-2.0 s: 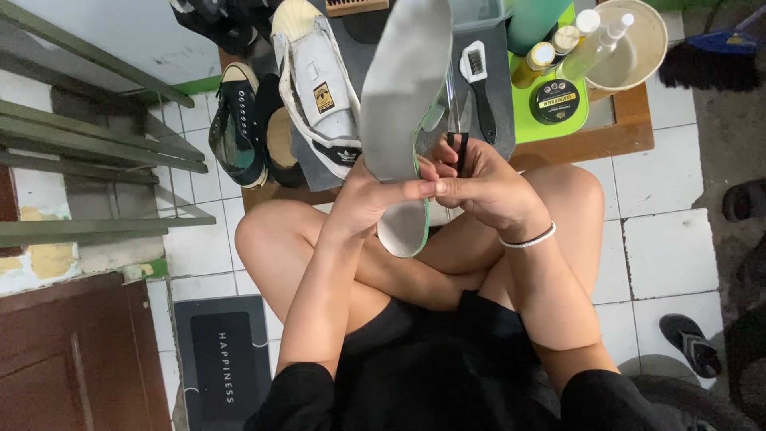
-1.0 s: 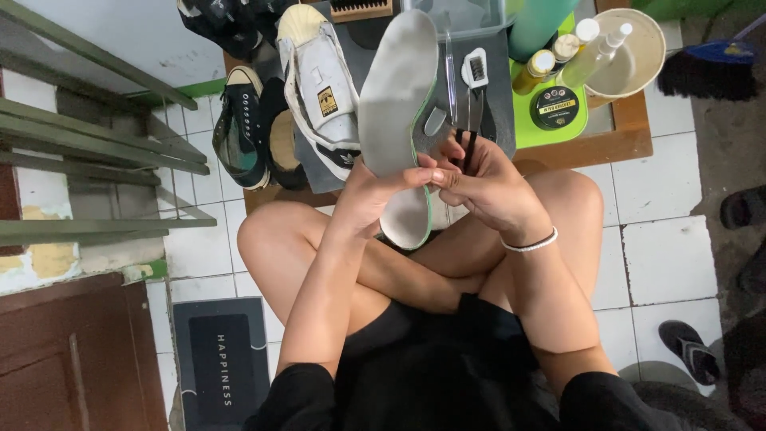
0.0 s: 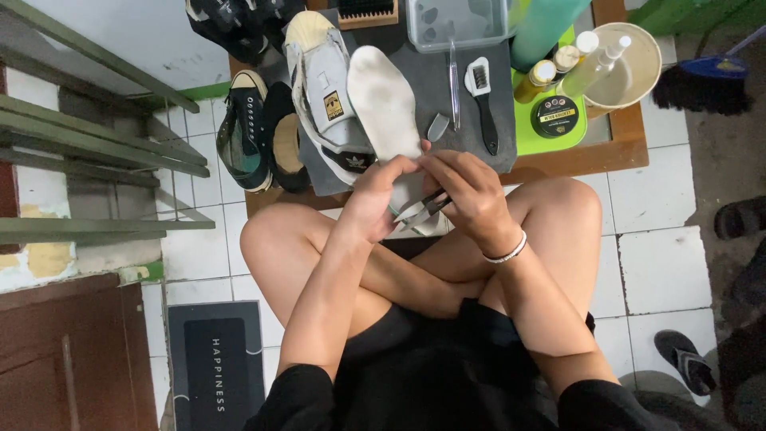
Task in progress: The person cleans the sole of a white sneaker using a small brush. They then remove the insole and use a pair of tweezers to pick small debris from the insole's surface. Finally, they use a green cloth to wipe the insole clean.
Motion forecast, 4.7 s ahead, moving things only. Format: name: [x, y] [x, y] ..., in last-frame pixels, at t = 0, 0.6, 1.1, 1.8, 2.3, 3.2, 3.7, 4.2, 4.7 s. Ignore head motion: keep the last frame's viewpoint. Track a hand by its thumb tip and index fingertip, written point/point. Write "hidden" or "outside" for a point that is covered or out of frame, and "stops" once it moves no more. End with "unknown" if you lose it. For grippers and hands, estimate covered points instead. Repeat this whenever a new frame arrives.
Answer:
white insole with green edge: [390, 129] [401, 92] [416, 98] stops
small black thread snips: [431, 204] [475, 135] [464, 139] [411, 160] [406, 166] [411, 173] [409, 179] stops
left hand: [422, 151]/[421, 150] [430, 126]/[381, 98] [454, 141]/[448, 114] [436, 152]/[430, 163] [432, 159]/[428, 172] [433, 167]/[431, 177] stops
right hand: [425, 163]/[422, 158] [453, 139]/[453, 153] [469, 137]/[452, 154] [454, 156]/[449, 150] [449, 165]/[444, 160] [454, 171]/[447, 168] [459, 171]/[450, 170] stops

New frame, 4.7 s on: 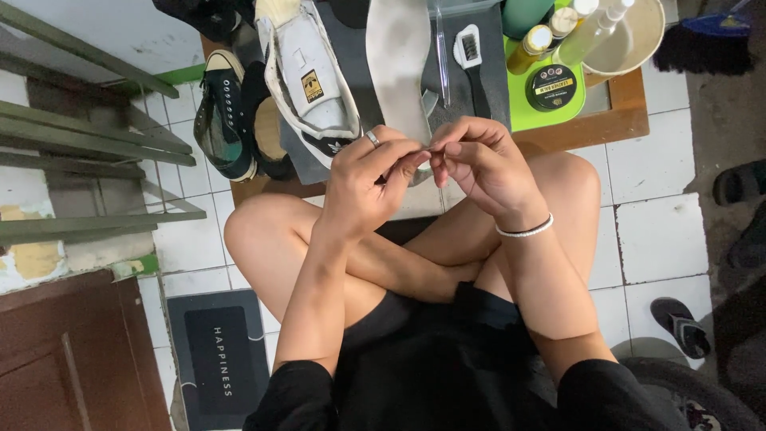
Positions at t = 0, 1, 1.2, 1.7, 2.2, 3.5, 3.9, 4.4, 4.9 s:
small black thread snips: [396, 165] [414, 164] [417, 165] [391, 152] [390, 152] [395, 159] [394, 160] [390, 164] [391, 167]
left hand: [423, 148]/[424, 157] [422, 141]/[426, 147] [419, 144]/[430, 147] [416, 142]/[416, 140] [414, 138]/[418, 141] stops

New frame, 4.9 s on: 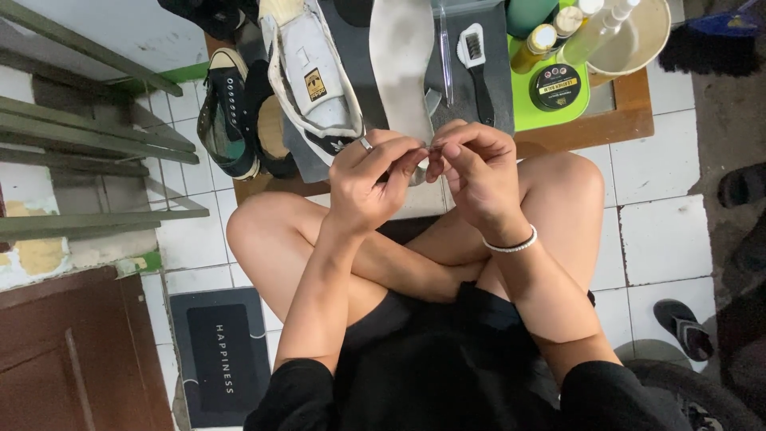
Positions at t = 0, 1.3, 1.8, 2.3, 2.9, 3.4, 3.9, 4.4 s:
small black thread snips: [394, 166] [402, 169] [403, 168] [385, 150] [391, 164] [388, 172] [395, 168] [401, 172]
left hand: [419, 140]/[423, 145] [422, 144]/[424, 147] [422, 146]/[424, 145] [407, 136]/[411, 140] [421, 161]/[418, 168] [420, 175]/[413, 182] [424, 158]/[426, 162] [427, 153]/[429, 160]
right hand: [448, 146]/[443, 146] [437, 152]/[443, 152] [436, 153]/[445, 151] [454, 140]/[444, 157] [436, 167]/[434, 164] [437, 184]/[434, 176] [442, 166]/[444, 161] [455, 159]/[450, 160]

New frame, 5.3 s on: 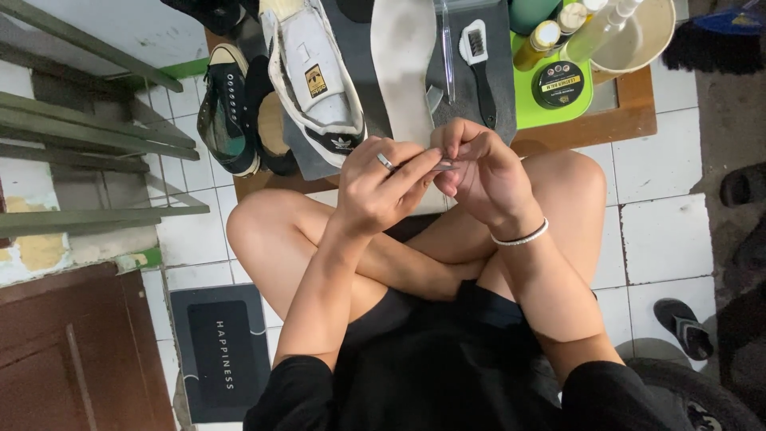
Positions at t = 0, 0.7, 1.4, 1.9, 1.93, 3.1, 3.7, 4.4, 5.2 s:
small black thread snips: [413, 165] [398, 149] [399, 156] [405, 163] [405, 163] [404, 154] [407, 167] [423, 163] [391, 147]
left hand: [435, 160]/[444, 151] [428, 138]/[423, 139] [426, 139]/[423, 142] [430, 145]/[428, 145] [430, 145]/[428, 145] [426, 142]/[421, 143] [428, 146]/[428, 147] [430, 156]/[432, 148] [415, 132]/[410, 134]
right hand: [464, 150]/[456, 153] [446, 139]/[441, 137] [450, 138]/[446, 141] [459, 147]/[450, 149] [459, 147]/[451, 149] [456, 138]/[444, 142] [459, 145]/[451, 150] [460, 147]/[454, 153] [469, 116]/[463, 146]

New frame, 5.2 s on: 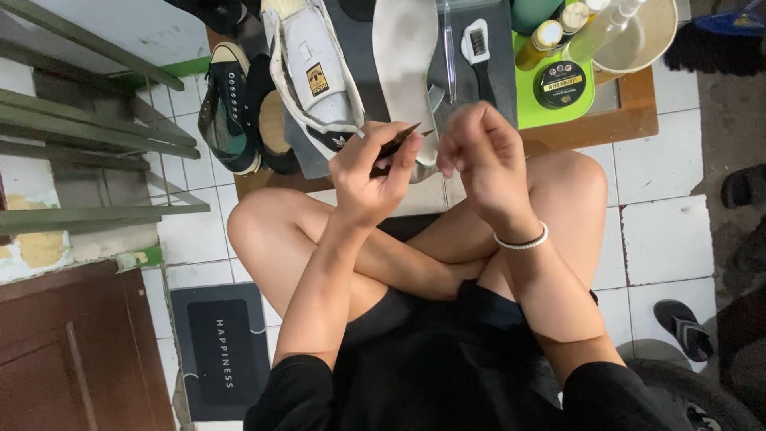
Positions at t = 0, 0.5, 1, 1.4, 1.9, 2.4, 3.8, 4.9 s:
small black thread snips: [393, 146] [414, 174] [414, 174] [421, 176] [424, 167] [421, 154] [454, 150] [456, 150]
left hand: [417, 132]/[412, 133] [422, 146]/[424, 173] [424, 143]/[426, 174] [432, 146]/[432, 176] [430, 145]/[433, 165] [423, 133]/[419, 118] [411, 143]/[419, 139] [411, 139]/[420, 137]
right hand: [470, 115]/[465, 146] [444, 139]/[436, 140] [444, 138]/[437, 144] [451, 138]/[446, 148] [453, 133]/[445, 145] [426, 141]/[423, 135] [434, 142]/[428, 146] [436, 142]/[430, 143]

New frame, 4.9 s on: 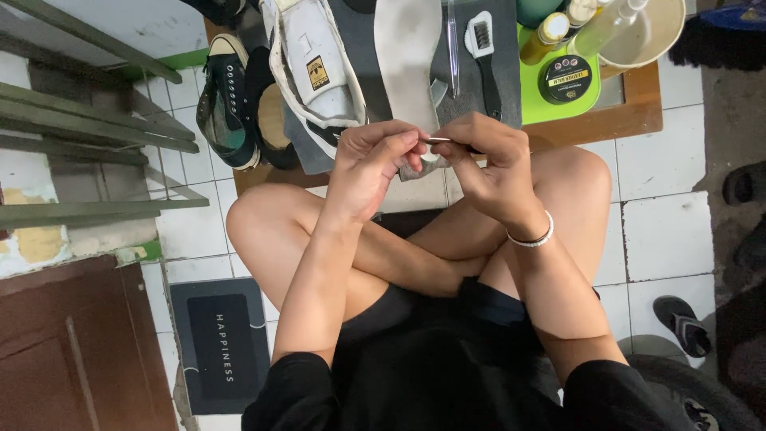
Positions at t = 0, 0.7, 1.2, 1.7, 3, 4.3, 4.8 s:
small black thread snips: [458, 146] [458, 143] [462, 141] [465, 138] [467, 136] [464, 149] [442, 144]
left hand: [412, 135]/[422, 132] [409, 129]/[420, 131] [414, 131]/[424, 130] [417, 129]/[428, 129] [423, 129]/[431, 127] [400, 123]/[406, 146] [426, 130]/[442, 98]
right hand: [438, 137]/[432, 139] [439, 136]/[432, 141] [439, 134]/[433, 137] [444, 131]/[435, 136] [443, 130]/[439, 142] [439, 150]/[439, 161] [436, 128]/[438, 123]

